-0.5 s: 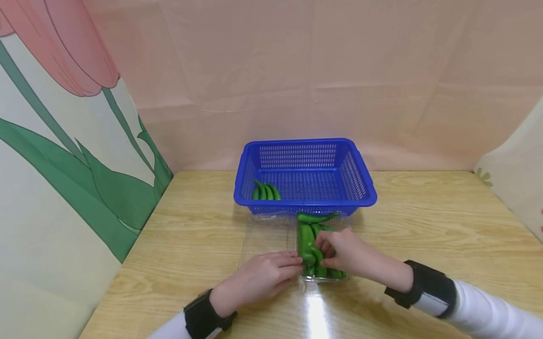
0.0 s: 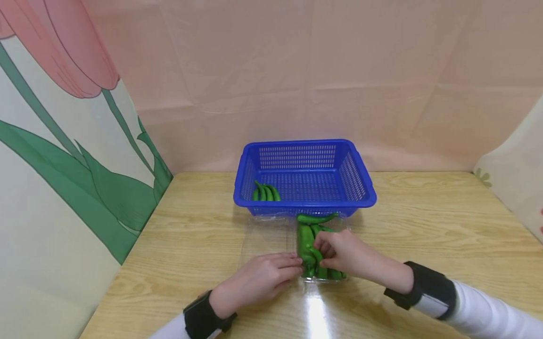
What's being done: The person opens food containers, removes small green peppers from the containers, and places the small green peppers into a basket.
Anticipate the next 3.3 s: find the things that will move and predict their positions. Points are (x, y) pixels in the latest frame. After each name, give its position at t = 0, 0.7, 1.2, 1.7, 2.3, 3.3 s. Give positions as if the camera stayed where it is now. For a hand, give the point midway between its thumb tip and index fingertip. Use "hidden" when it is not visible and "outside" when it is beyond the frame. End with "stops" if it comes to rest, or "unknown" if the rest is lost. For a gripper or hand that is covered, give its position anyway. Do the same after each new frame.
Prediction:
small curved green pepper: (319, 258) (323, 252) (323, 246) (320, 235) (312, 213) (292, 181)
right hand: (332, 259) (334, 249) (335, 242) (333, 232) (323, 209) (303, 176)

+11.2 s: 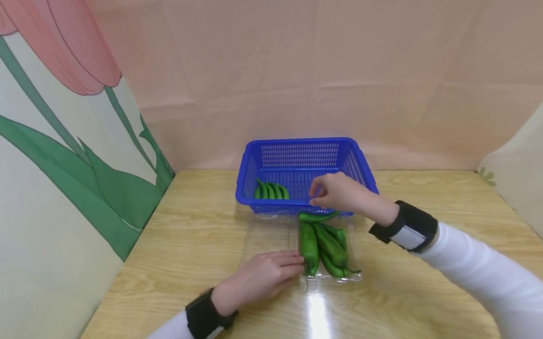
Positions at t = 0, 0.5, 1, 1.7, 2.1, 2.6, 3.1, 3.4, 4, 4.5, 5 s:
large green pepper with long stem: (332, 247) (332, 247) (332, 247) (332, 248) (332, 248) (332, 248) (334, 250) (336, 250) (337, 248) (332, 236) (324, 216)

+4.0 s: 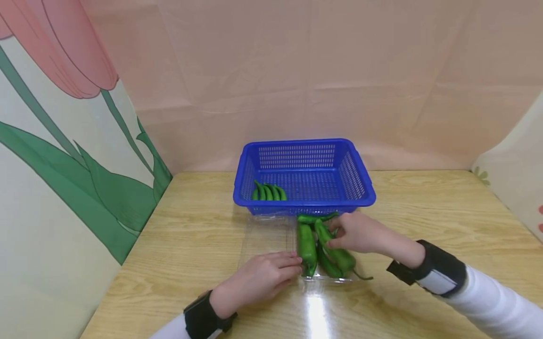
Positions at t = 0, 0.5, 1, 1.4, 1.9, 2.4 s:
large green pepper with long stem: (334, 248) (329, 236) (321, 216) (314, 201) (306, 183) (299, 169)
right hand: (340, 242) (336, 229) (329, 208) (324, 193) (317, 176) (311, 161)

